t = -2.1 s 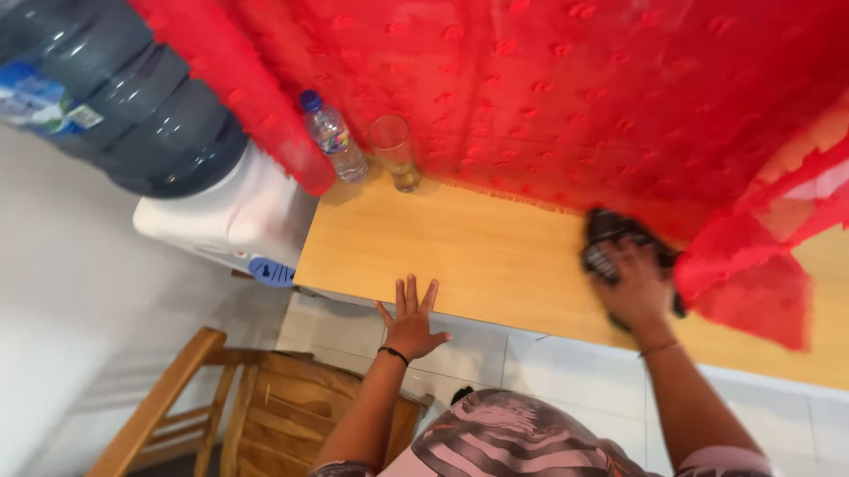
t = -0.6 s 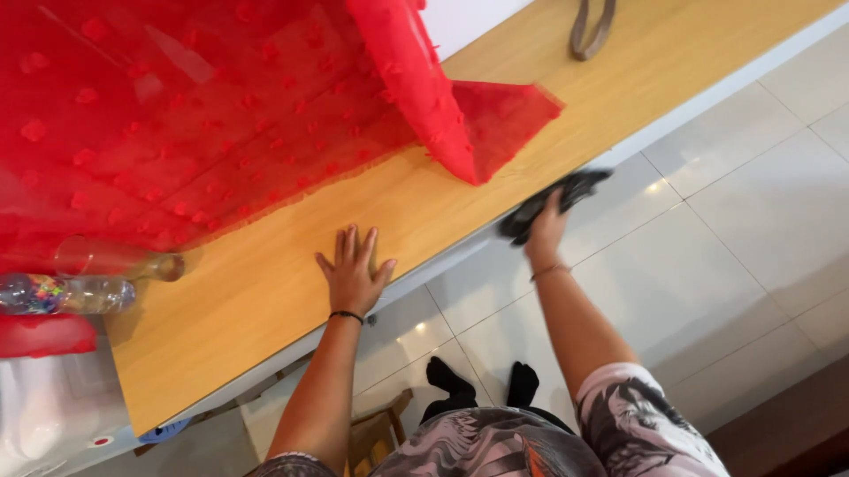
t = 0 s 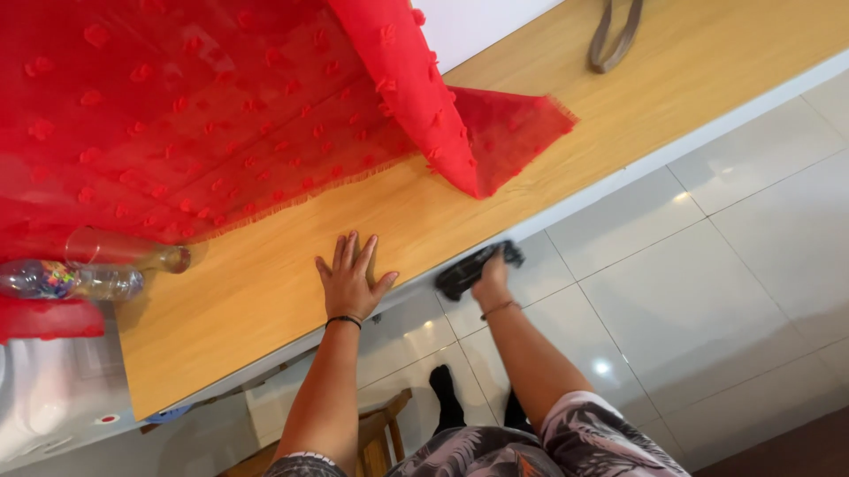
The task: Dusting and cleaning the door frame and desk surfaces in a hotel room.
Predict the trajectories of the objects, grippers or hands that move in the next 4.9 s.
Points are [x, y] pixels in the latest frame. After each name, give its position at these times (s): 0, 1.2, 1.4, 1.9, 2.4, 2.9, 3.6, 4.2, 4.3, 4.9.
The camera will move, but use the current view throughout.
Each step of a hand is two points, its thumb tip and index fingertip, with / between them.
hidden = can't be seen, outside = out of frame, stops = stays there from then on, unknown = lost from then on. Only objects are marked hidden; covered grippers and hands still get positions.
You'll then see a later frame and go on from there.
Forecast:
black checkered cleaning cloth: [478, 269] [437, 229] [468, 216] [428, 248] [316, 285] [269, 337] [493, 230] [779, 87] [803, 74] [812, 123]
left hand: [397, 273]/[373, 237] [382, 263]/[371, 235] [379, 267]/[367, 239] [263, 311]/[251, 292] [212, 335]/[196, 320] [208, 330]/[192, 316] [230, 325]/[206, 314] [501, 251]/[482, 211] [505, 253]/[483, 210] [508, 260]/[481, 215]
right hand: [501, 244]/[486, 240] [426, 266]/[420, 232] [451, 245]/[450, 211] [420, 280]/[413, 259] [305, 309]/[286, 278] [281, 369]/[240, 352] [485, 258]/[470, 224] [738, 112]/[766, 72] [761, 92]/[801, 54] [813, 112]/[785, 101]

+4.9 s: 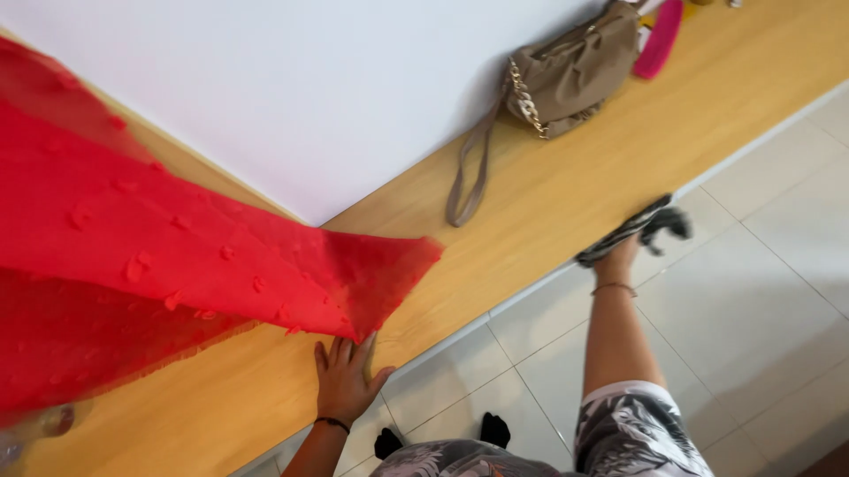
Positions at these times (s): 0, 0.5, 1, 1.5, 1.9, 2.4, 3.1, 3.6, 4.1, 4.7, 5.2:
black checkered cleaning cloth: [637, 228] [600, 228] [506, 289] [329, 411] [295, 371] [197, 422] [171, 453] [223, 436] [268, 417] [338, 387] [511, 286]
left hand: [392, 368]/[369, 330] [392, 365]/[370, 328] [386, 372]/[363, 331] [205, 469]/[189, 447] outside outside outside outside outside/[114, 474] outside [150, 462]/[142, 462]
right hand: [634, 221]/[618, 210] [566, 239]/[584, 217] [494, 320]/[490, 286] [326, 446]/[302, 412] [263, 390]/[275, 352] [176, 454]/[159, 419] outside/[133, 452] [213, 467]/[187, 435] [266, 445]/[241, 410] [353, 423]/[319, 395] [508, 302]/[501, 275]

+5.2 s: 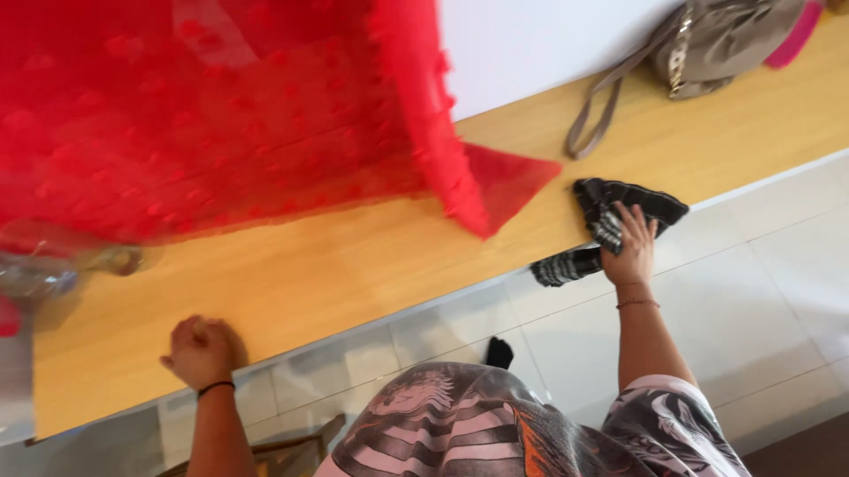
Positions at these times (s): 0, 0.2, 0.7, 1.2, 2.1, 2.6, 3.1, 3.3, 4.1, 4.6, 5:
black checkered cleaning cloth: [617, 223] [702, 191] [693, 178] [705, 164] [684, 182] [710, 216] [685, 233] [714, 214] [664, 186] [666, 194] [658, 194]
left hand: [218, 318]/[207, 317] [366, 277]/[356, 263] [471, 262]/[453, 241] [471, 259]/[453, 237] [474, 259]/[453, 239] [470, 260]/[450, 242] [475, 262]/[456, 242] [474, 261]/[455, 241] [464, 259]/[444, 236] [475, 258]/[458, 238] [474, 259]/[458, 239]
right hand: [606, 239]/[610, 211] [662, 193]/[682, 172] [678, 174]/[683, 157] [678, 178]/[705, 160] [662, 196]/[691, 175] [695, 228]/[704, 221] [679, 227]/[689, 221] [714, 216]/[708, 214] [614, 195]/[636, 178] [614, 182]/[640, 169] [610, 190]/[636, 170]

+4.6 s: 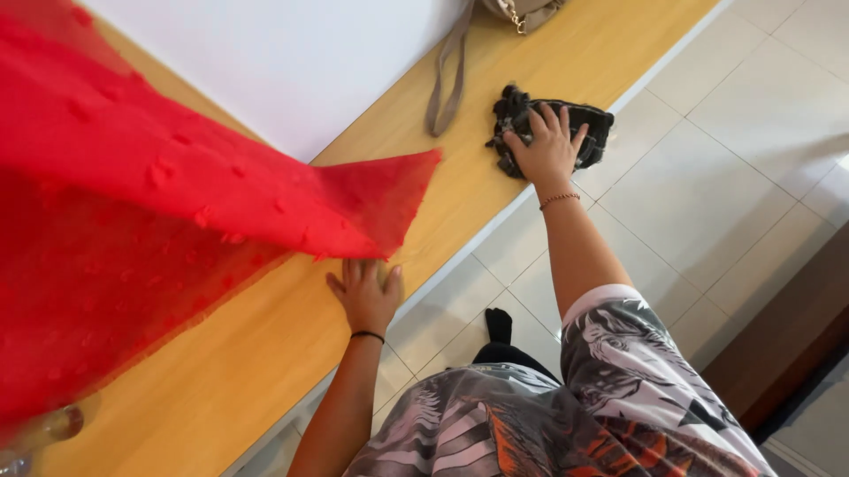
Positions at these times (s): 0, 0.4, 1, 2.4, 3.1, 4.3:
black checkered cleaning cloth: [553, 134] [546, 136] [671, 12] outside [298, 388] outside
left hand: [400, 271]/[378, 257] [398, 272]/[376, 260] [392, 271]/[371, 260] outside [281, 401]/[293, 376] outside
right hand: [500, 143]/[521, 119] [500, 151]/[519, 120] [622, 16]/outside outside [306, 363]/[271, 362] [337, 328]/[300, 323]

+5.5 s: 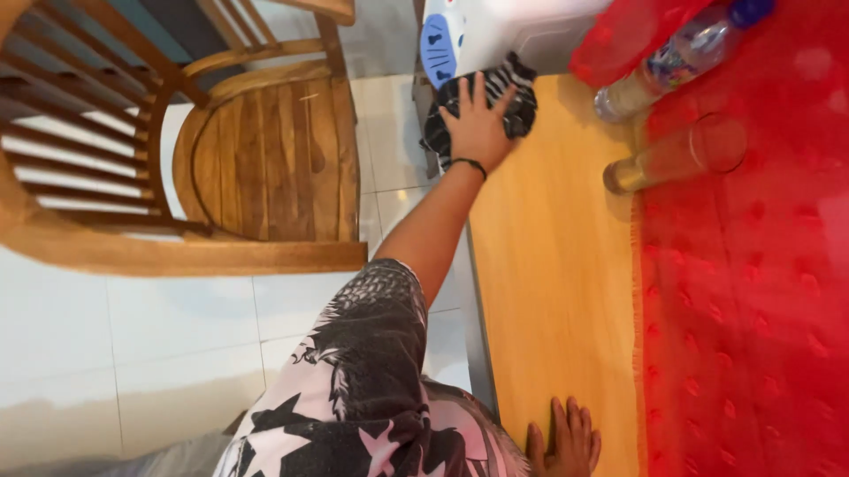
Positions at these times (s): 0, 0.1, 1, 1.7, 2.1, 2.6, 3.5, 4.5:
black checkered cleaning cloth: [480, 113] [475, 87] [497, 299] [462, 270] [443, 163] [445, 155] [546, 391] [567, 443]
left hand: [520, 141]/[515, 88] [509, 114]/[501, 66] [505, 330]/[491, 298] [485, 281]/[467, 260] [457, 157]/[458, 155] [449, 142]/[457, 150] [539, 430]/[557, 415] [434, 430]/[454, 396]
right hand: [533, 425]/[559, 402] [531, 424]/[559, 403] [531, 409]/[558, 383] [531, 410]/[558, 383] [532, 411]/[561, 386] [541, 419]/[572, 394] [528, 430]/[553, 386] [532, 440]/[579, 432]

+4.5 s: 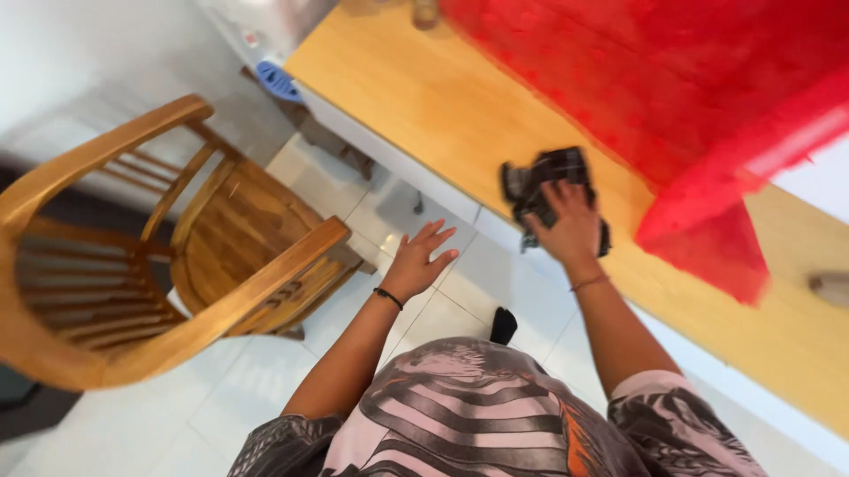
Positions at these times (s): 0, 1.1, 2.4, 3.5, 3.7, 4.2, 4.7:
black checkered cleaning cloth: [553, 196] outside [790, 455] [673, 313] [622, 309] [445, 283] [403, 202]
left hand: [457, 256]/[455, 232] [585, 286]/[571, 233] [592, 277]/[562, 223] [581, 284]/[545, 248] [603, 341]/[574, 303] [433, 276]/[435, 268] [396, 192]/[397, 195]
right hand: [533, 217]/[554, 183] outside [824, 458]/[795, 425] [664, 348]/[642, 323] [612, 354]/[598, 327] [560, 348]/[543, 315] [489, 242]/[490, 201]

